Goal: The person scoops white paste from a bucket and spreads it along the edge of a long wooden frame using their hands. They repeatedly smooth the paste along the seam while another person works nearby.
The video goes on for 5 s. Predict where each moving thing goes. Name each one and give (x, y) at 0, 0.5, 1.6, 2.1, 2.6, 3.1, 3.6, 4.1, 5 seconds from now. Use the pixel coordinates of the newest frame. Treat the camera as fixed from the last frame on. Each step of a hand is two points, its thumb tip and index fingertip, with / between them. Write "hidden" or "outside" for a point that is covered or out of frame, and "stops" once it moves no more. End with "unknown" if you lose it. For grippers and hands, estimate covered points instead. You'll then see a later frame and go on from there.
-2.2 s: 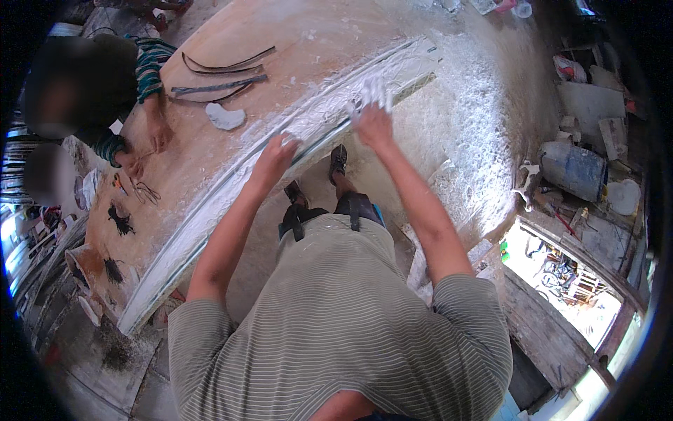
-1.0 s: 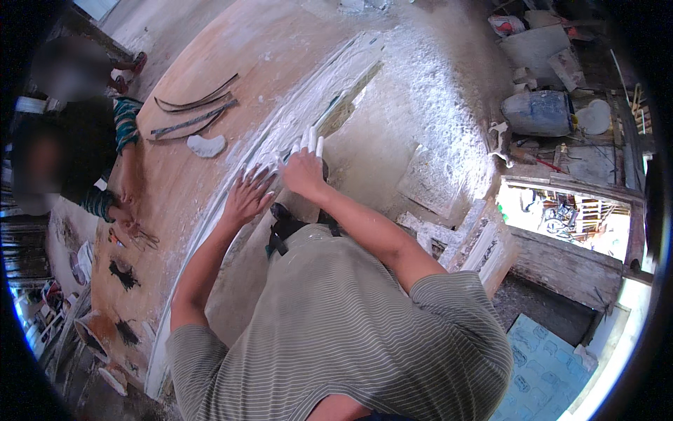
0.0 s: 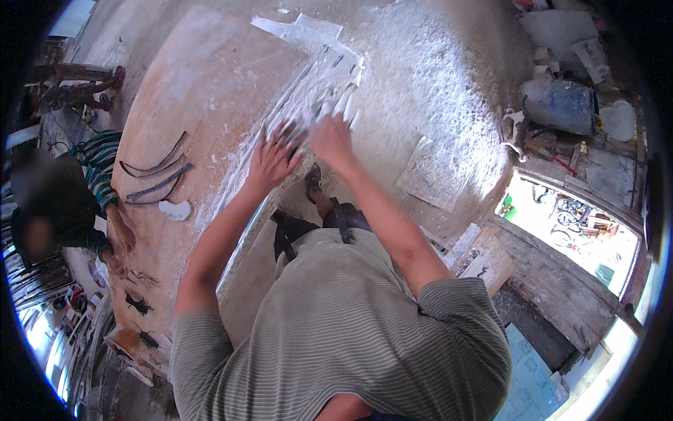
left hand: (303, 153)/(305, 130) (305, 134)/(302, 109) (206, 284)/(188, 276) (225, 262)/(206, 252) (243, 259)/(223, 250) (252, 259)/(232, 251) (255, 266)/(235, 258) (269, 250)/(231, 241) (224, 226)/(207, 215)
right hand: (313, 119)/(327, 119) (310, 89)/(329, 85) (314, 148)/(318, 141) (318, 140)/(318, 132) (307, 153)/(307, 148) (312, 174)/(309, 162) (306, 169)/(303, 164) (294, 191)/(288, 182) (259, 152)/(253, 143)

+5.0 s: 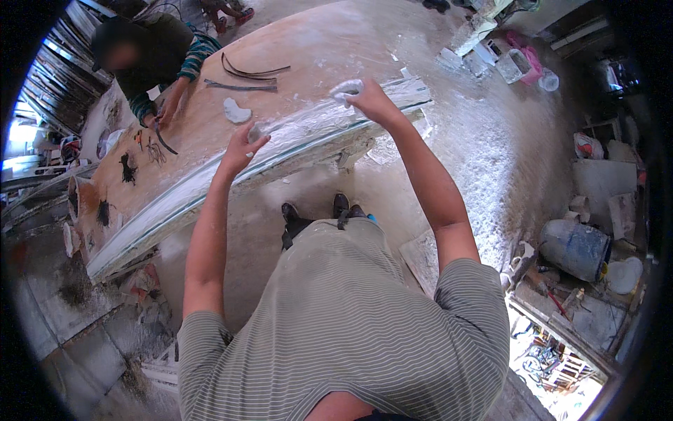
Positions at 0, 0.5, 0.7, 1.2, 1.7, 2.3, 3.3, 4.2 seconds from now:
left hand: (270, 138)/(262, 125) (242, 160)/(234, 151) (225, 163)/(220, 153) (191, 204)/(194, 185) (213, 198)/(220, 174) (267, 169)/(274, 143) (242, 188)/(248, 166) (377, 123)/(380, 102)
right hand: (343, 98)/(341, 93) (303, 144)/(311, 128) (310, 139)/(327, 137) (285, 152)/(303, 151) (229, 165)/(250, 166) (301, 128)/(322, 123) (288, 154)/(307, 152) (423, 103)/(424, 106)

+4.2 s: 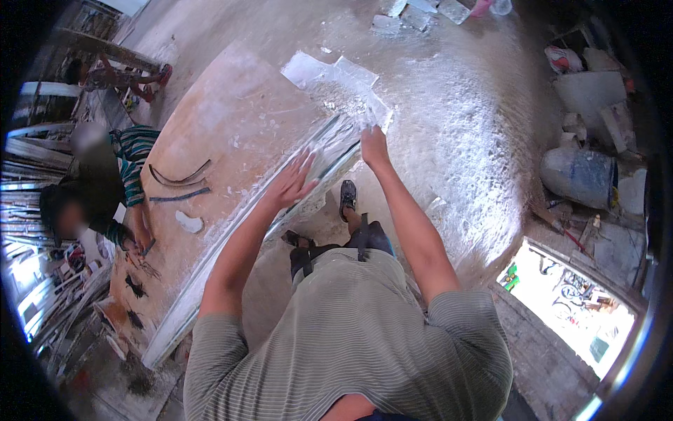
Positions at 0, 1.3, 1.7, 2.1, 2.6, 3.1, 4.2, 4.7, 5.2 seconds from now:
left hand: (316, 182)/(312, 153) (363, 146)/(353, 117) (327, 124)/(317, 117) (300, 186)/(292, 174) (265, 229)/(259, 217) (237, 275)/(239, 259) (321, 183)/(317, 160) (239, 272)/(224, 254) (240, 255)/(221, 239)
right hand: (359, 130)/(364, 127) (373, 114)/(371, 111) (372, 127)/(375, 118) (339, 155)/(351, 148) (318, 161)/(334, 154) (248, 256)/(258, 232) (334, 155)/(349, 147) (255, 240)/(270, 219) (278, 169)/(304, 166)

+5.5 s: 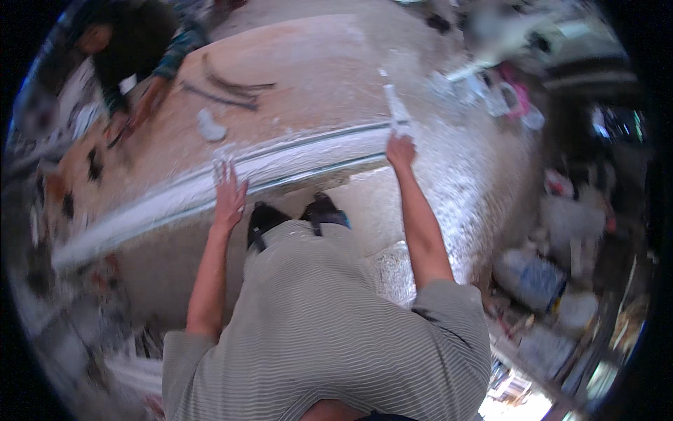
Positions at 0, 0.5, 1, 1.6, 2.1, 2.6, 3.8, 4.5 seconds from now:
left hand: (246, 184)/(231, 163) (234, 211)/(213, 208) (198, 288)/(192, 289) (183, 315)/(187, 315) (183, 328)/(193, 328) (136, 327)/(143, 327) (62, 260)/(63, 254) (56, 263)/(55, 254)
right hand: (391, 131)/(400, 139) (313, 182)/(305, 159) (224, 198)/(219, 185) (133, 225)/(131, 214) (92, 248)/(90, 237) (73, 254)/(71, 245) (62, 269)/(58, 255) (65, 256)/(68, 249)

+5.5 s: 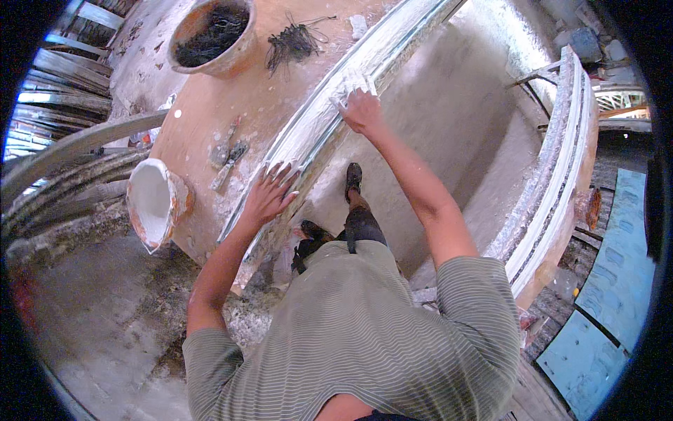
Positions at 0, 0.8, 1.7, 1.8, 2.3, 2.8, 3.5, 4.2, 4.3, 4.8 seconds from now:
left hand: (296, 196)/(296, 172) (359, 112)/(356, 89) (296, 203)/(293, 180) (304, 189)/(302, 166) (387, 71)/(389, 55) (344, 122)/(333, 103) (354, 121)/(350, 103) (406, 54)/(403, 40) (415, 42)/(411, 29) (447, 7)/outside
right hand: (332, 103)/(352, 100) (367, 72)/(379, 70) (326, 123)/(327, 104) (324, 141)/(314, 116) (401, 53)/(408, 37) (371, 85)/(363, 63) (383, 53)/(388, 43) (424, 20)/(420, 5) (429, 11)/outside outside

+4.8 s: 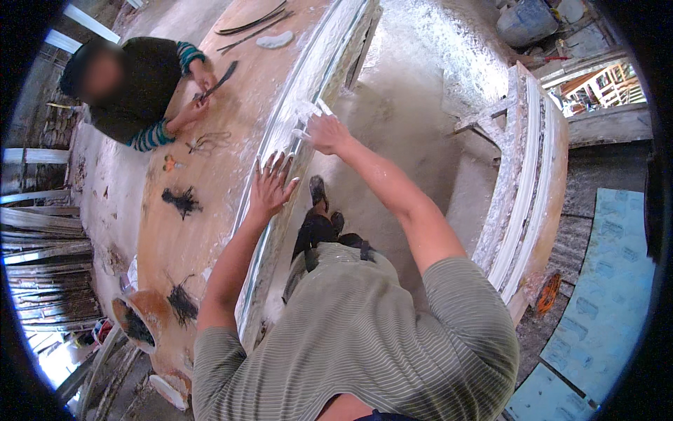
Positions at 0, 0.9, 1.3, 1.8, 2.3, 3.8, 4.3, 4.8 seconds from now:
left hand: (296, 180)/(289, 157) (339, 86)/(332, 75) (366, 28)/(357, 21) (365, 26)/(344, 23) (363, 122)/(343, 140) (238, 315)/(245, 315) (231, 380)/(233, 374) (232, 399)/(232, 389)
right hand: (299, 134)/(304, 116) (337, 46)/(336, 34) outside (367, 24)/(356, 16) (347, 64)/(332, 64) (257, 285)/(247, 282) (239, 359)/(234, 352) (233, 387)/(231, 383)

